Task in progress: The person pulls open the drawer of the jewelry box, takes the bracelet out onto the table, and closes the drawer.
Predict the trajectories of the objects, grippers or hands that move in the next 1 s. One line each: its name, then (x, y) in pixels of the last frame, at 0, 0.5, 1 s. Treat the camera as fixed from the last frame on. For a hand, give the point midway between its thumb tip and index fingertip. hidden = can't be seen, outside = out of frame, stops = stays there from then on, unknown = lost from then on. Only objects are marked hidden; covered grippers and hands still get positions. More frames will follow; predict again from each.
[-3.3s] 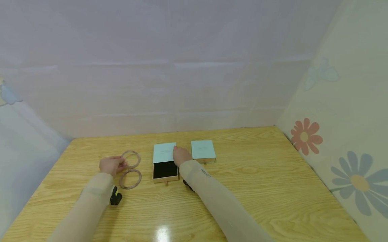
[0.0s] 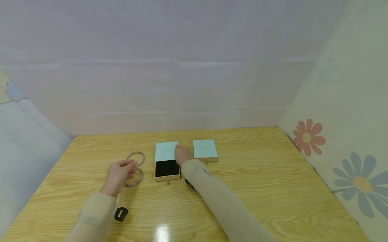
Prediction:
left hand: (138, 163) (150, 174) (160, 181)

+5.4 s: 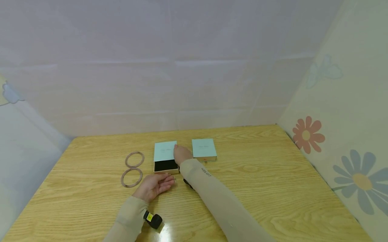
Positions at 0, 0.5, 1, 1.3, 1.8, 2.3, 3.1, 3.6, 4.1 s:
left hand: (172, 175) (172, 174) (172, 172) (172, 171) (171, 171) (171, 170) (171, 168) stops

